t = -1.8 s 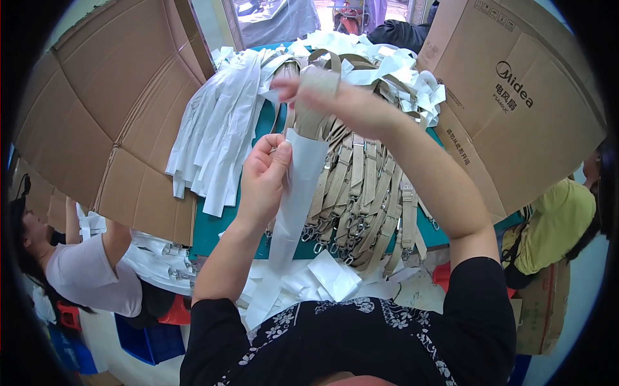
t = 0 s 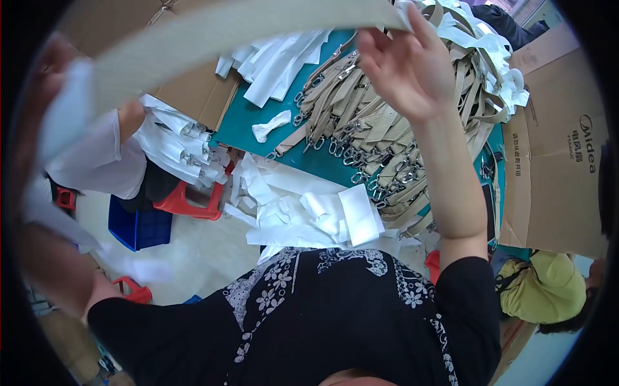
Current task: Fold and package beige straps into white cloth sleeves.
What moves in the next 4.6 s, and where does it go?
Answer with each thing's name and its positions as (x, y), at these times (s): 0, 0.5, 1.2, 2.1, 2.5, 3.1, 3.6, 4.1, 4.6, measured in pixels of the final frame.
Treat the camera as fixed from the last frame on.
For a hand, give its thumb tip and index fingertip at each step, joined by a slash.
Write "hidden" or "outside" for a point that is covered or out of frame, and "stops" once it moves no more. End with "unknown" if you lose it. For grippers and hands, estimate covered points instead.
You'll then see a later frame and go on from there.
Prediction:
beige strap with metal clasps: (242, 24) (404, 117) (366, 98) (365, 85) (364, 91) (315, 132) (360, 152) hidden hidden
white cloth sleeve: hidden (289, 165) (279, 169) (280, 165) (286, 155) (290, 157) (311, 171) (359, 262) (351, 261)
right hand: (413, 11)/(378, 9) (456, 92)/(427, 86) (411, 66)/(384, 71) (372, 68)/(366, 68) (355, 86)/(356, 85) (312, 138)/(318, 131) (349, 162)/(348, 157) (477, 285)/(474, 279) (415, 259)/(417, 256)

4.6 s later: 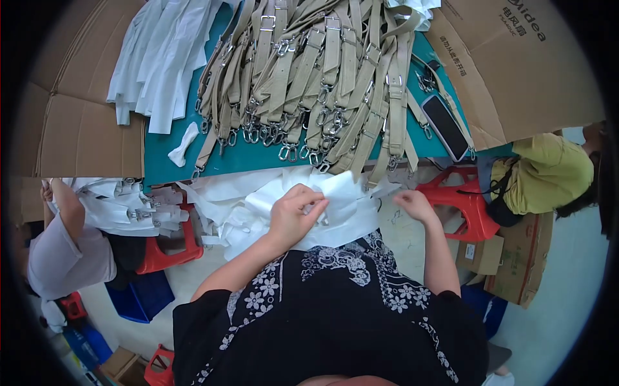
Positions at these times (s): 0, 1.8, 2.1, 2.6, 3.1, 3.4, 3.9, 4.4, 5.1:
white cloth sleeve: (334, 234) (332, 217) hidden hidden hidden hidden hidden hidden hidden
beige strap with metal clasps: hidden (316, 34) (373, 66) (383, 51) (347, 34) (335, 41) (331, 53) (323, 55) (253, 79)
white cloth sleeve: hidden hidden (273, 161) (253, 184) (251, 185) (255, 184) (254, 182) (255, 176) (230, 179)
right hand: (397, 202)/(398, 198) (328, 11)/(319, 17) (360, 87)/(346, 81) (376, 63)/(360, 60) (339, 49)/(323, 46) (315, 66)/(306, 64) (300, 84)/(298, 90) (294, 89)/(291, 88) (254, 103)/(250, 114)

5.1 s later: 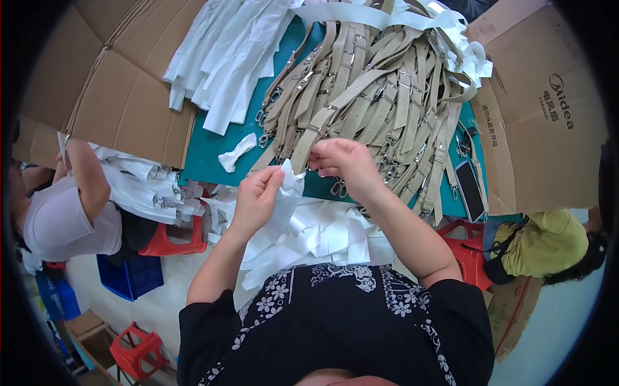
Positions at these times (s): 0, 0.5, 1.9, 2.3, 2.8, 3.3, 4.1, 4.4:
beige strap with metal clasps: (327, 116) (355, 111) (342, 109) (342, 123) (348, 130) (349, 141) (304, 184) (334, 178)
white cloth sleeve: (280, 203) (290, 199) (271, 192) (280, 191) (279, 191) (279, 193) (289, 195) (302, 196)
left hand: (282, 174)/(286, 175) (288, 182)/(288, 185) (266, 171)/(272, 177) (272, 176)/(278, 178) (267, 178)/(274, 180) (271, 180)/(276, 183) (281, 183)/(286, 173) (290, 210)/(290, 197)
right hand: (325, 140)/(314, 148) (323, 141)/(319, 148) (305, 145)/(300, 150) (329, 129)/(304, 123) (332, 140)/(314, 126) (388, 100)/(355, 88) (307, 181)/(301, 180) (337, 173)/(335, 174)

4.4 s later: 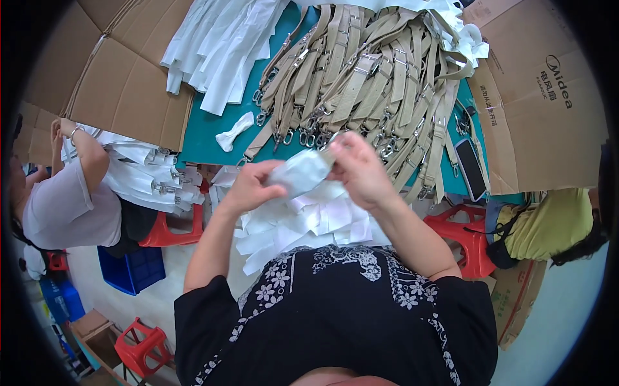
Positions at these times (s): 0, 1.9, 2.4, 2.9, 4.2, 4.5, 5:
white cloth sleeve: (300, 174) (343, 242) (343, 242) (343, 242) (343, 242) (343, 242) hidden
beige strap with metal clasps: hidden hidden hidden hidden (406, 54) (383, 69) (331, 77)
white cloth sleeve: hidden hidden hidden hidden hidden (344, 194) (317, 150)

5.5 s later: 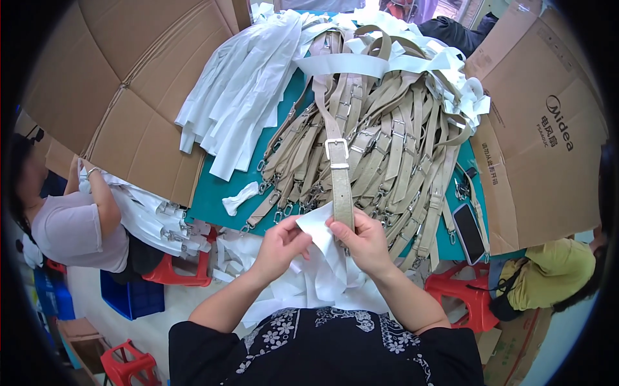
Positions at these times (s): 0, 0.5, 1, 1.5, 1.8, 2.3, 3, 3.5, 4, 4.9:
beige strap with metal clasps: (334, 135) (364, 139) (363, 133) (339, 136) (323, 147) (301, 146) (291, 150) (295, 155) (386, 71) (352, 150)
white cloth sleeve: (322, 246) (331, 262) (325, 257) (301, 258) (295, 256) (283, 252) (279, 237) (287, 233) (280, 210) (287, 235)
left hand: (310, 233)/(314, 227) (316, 247)/(315, 243) (315, 243)/(308, 243) (304, 228)/(308, 222) (303, 220)/(307, 209) (279, 214)/(288, 220) (270, 218)/(275, 207) (287, 226)/(283, 204) (188, 283)/(191, 270) (290, 224)/(291, 220)
right hand: (334, 225)/(329, 224) (366, 176)/(354, 177) (344, 182)/(341, 180) (322, 206)/(322, 203) (316, 220)/(313, 216) (311, 175)/(303, 181) (293, 189)/(283, 193) (294, 217)/(289, 216) (497, 87)/(486, 77) (337, 192)/(324, 188)

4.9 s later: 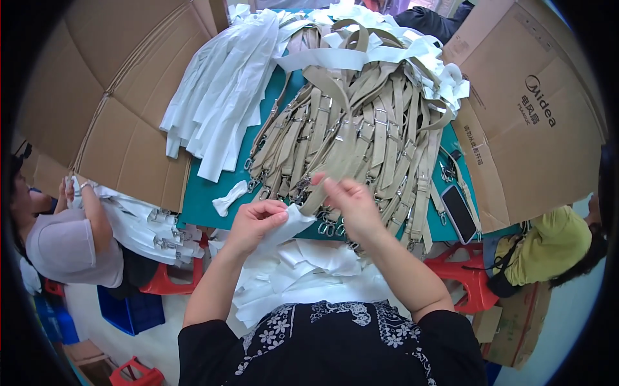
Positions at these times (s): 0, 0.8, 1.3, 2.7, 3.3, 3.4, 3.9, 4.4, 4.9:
beige strap with metal clasps: (340, 140) (271, 172) (240, 169) (247, 180) (245, 195) (245, 188) (277, 228) (275, 232) (304, 238)
white cloth sleeve: (282, 230) (226, 246) (221, 242) (241, 244) (239, 249) (238, 248) (245, 242) (254, 252) (274, 259)
left hand: (284, 218)/(285, 214) (208, 235)/(207, 236) (208, 222)/(206, 223) (228, 232)/(227, 235) (226, 243)/(227, 243) (225, 241)/(226, 243) (233, 237)/(233, 236) (247, 241)/(246, 241) (264, 260)/(263, 249)
right hand: (329, 182)/(315, 180) (237, 221)/(241, 214) (224, 199)/(227, 189) (249, 217)/(244, 210) (250, 193)/(245, 194) (252, 186)/(247, 190) (263, 234)/(260, 214) (265, 241)/(265, 232) (287, 241)/(277, 241)

